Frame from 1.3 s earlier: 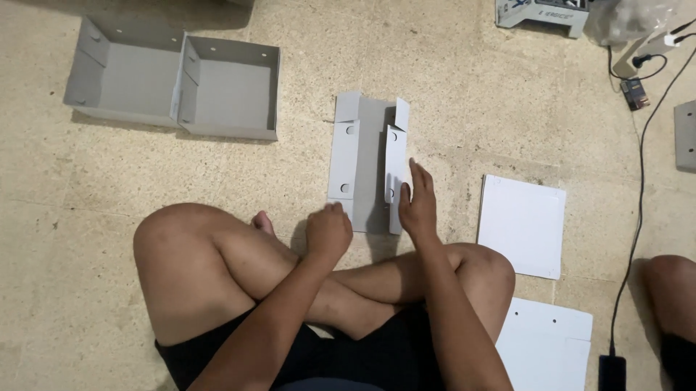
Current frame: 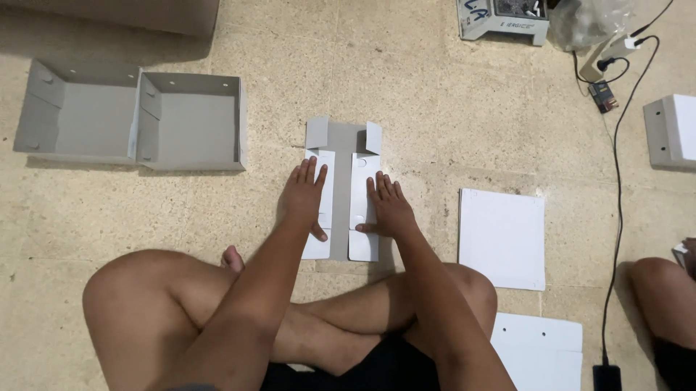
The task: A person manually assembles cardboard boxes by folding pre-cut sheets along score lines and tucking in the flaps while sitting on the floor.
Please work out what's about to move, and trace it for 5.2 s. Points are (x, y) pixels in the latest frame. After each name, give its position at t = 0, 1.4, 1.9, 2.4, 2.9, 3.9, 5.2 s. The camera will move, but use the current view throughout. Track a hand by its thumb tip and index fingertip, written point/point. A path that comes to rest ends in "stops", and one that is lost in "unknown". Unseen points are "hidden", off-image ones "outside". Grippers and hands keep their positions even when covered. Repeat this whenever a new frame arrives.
grey and white foldable cardboard box: (343, 191) (346, 200) (345, 197) (349, 197) (350, 200) (346, 198) (324, 189)
left hand: (318, 224)/(327, 166) (336, 232)/(321, 206) (307, 214)/(302, 206) (304, 214)/(296, 204) (307, 248)/(286, 236) (308, 262)/(302, 257) (281, 217)/(274, 224)
right hand: (356, 226)/(369, 180) (355, 231)/(373, 213) (393, 212)/(391, 206) (396, 217)/(402, 208) (401, 241)/(409, 237) (385, 267)/(389, 261) (366, 229)/(367, 242)

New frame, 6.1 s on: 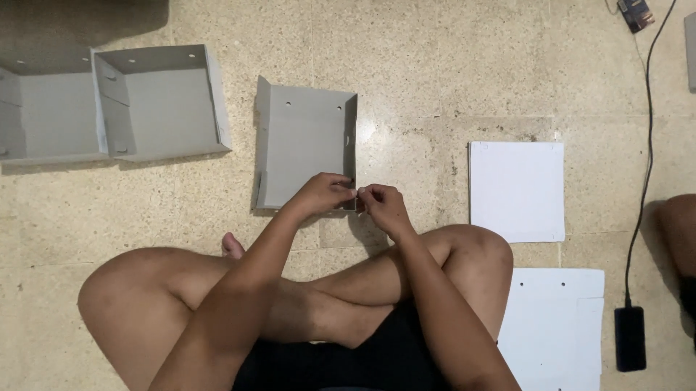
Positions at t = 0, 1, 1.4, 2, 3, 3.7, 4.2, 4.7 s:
right hand: (362, 192)/(357, 201) (355, 200)/(358, 197) (367, 193)/(362, 196) (363, 191)/(363, 196) (359, 189)/(360, 196) (371, 186)/(367, 185) stops

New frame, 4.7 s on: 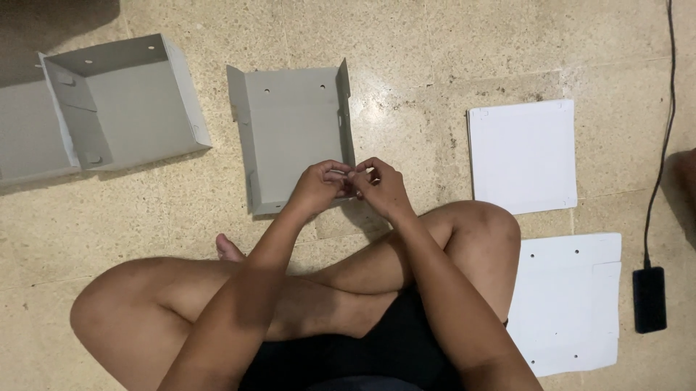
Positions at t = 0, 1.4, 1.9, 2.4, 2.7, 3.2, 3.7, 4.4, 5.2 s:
grey and white foldable cardboard box: (293, 138) (292, 152) (294, 152) (294, 152) (293, 150) (293, 153) (331, 150) stops
right hand: (353, 177)/(357, 174) (348, 196)/(358, 194) (355, 195)/(361, 192) (355, 195)/(359, 191) (351, 194)/(358, 192) (354, 193)/(361, 190) (391, 187)/(399, 183) (339, 193)/(344, 178) (297, 217)/(305, 208)

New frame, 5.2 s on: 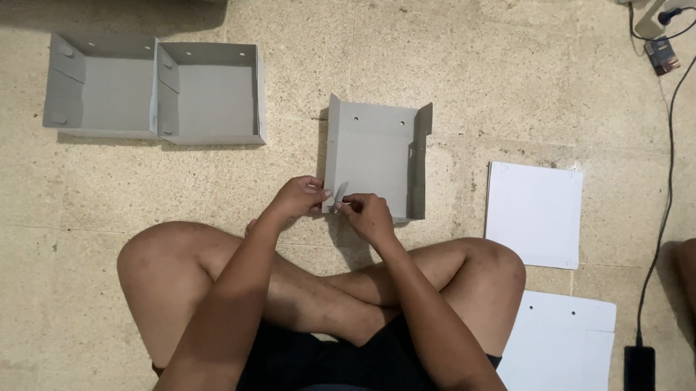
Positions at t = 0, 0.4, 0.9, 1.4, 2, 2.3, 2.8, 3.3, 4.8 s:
left hand: (329, 195)/(322, 188) (328, 204)/(323, 185) (333, 204)/(322, 188) (335, 204)/(323, 193) (330, 195)/(325, 195) (331, 197)/(327, 193) (331, 196)/(328, 193) (338, 200)/(329, 195) (316, 177)/(303, 191)
right hand: (338, 207)/(344, 204) (339, 206)/(342, 200) (340, 208)/(341, 201) (341, 207)/(342, 209) (347, 207)/(345, 205) (349, 202)/(346, 199) (337, 202)/(335, 196) (341, 201)/(339, 203) (401, 211)/(410, 227)

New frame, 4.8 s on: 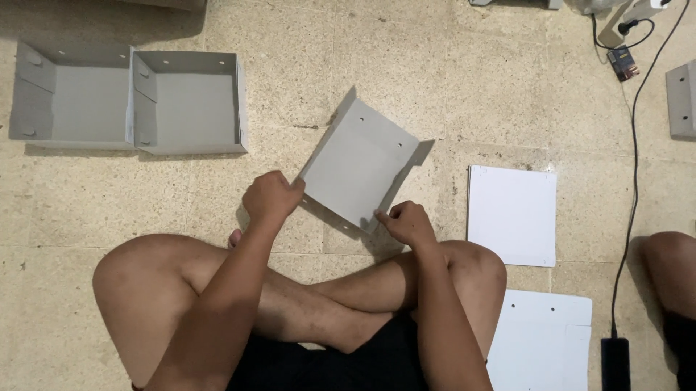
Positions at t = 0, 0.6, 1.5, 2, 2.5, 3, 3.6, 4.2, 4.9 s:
grey and white foldable cardboard box: (360, 165) (351, 161) (344, 178) (346, 174) (344, 171) (340, 176) (343, 185) stops
left hand: (299, 182)/(286, 196) (320, 204)/(312, 216) (303, 206)/(292, 234) (319, 205)/(317, 219) (299, 172)/(294, 190) (305, 140)/(293, 151) (304, 232)/(285, 218) (313, 245)/(303, 239) (308, 255)/(304, 244)
right hand: (384, 214)/(392, 229) (388, 202)/(386, 199) (405, 181)/(410, 165) (393, 140)/(388, 140) (393, 169)/(395, 166) (380, 202)/(386, 204) (391, 225)/(402, 218) (386, 233)/(390, 234) (389, 256)/(389, 236)

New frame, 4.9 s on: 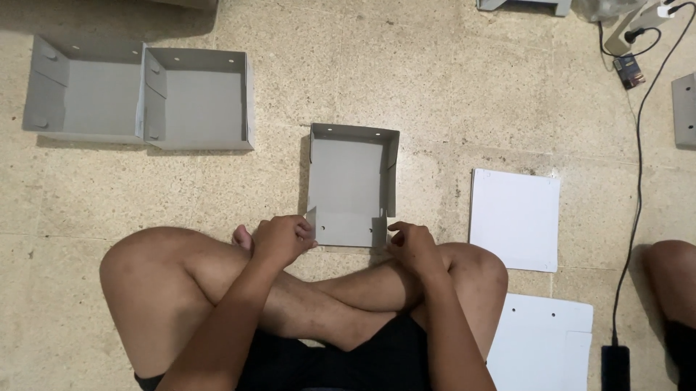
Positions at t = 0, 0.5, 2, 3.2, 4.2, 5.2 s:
grey and white foldable cardboard box: (351, 182) (349, 175) (338, 180) (334, 178) stops
left hand: (311, 246)/(308, 236) (309, 213)/(300, 213) (309, 191)/(302, 186) (377, 217)/(370, 210) (367, 213)/(360, 206) (367, 213)/(360, 206)
right hand: (391, 249)/(391, 230) (390, 217)/(402, 219) (382, 202)/(383, 214) (380, 208)/(380, 215) (384, 207)/(380, 214) (378, 212)/(378, 218)

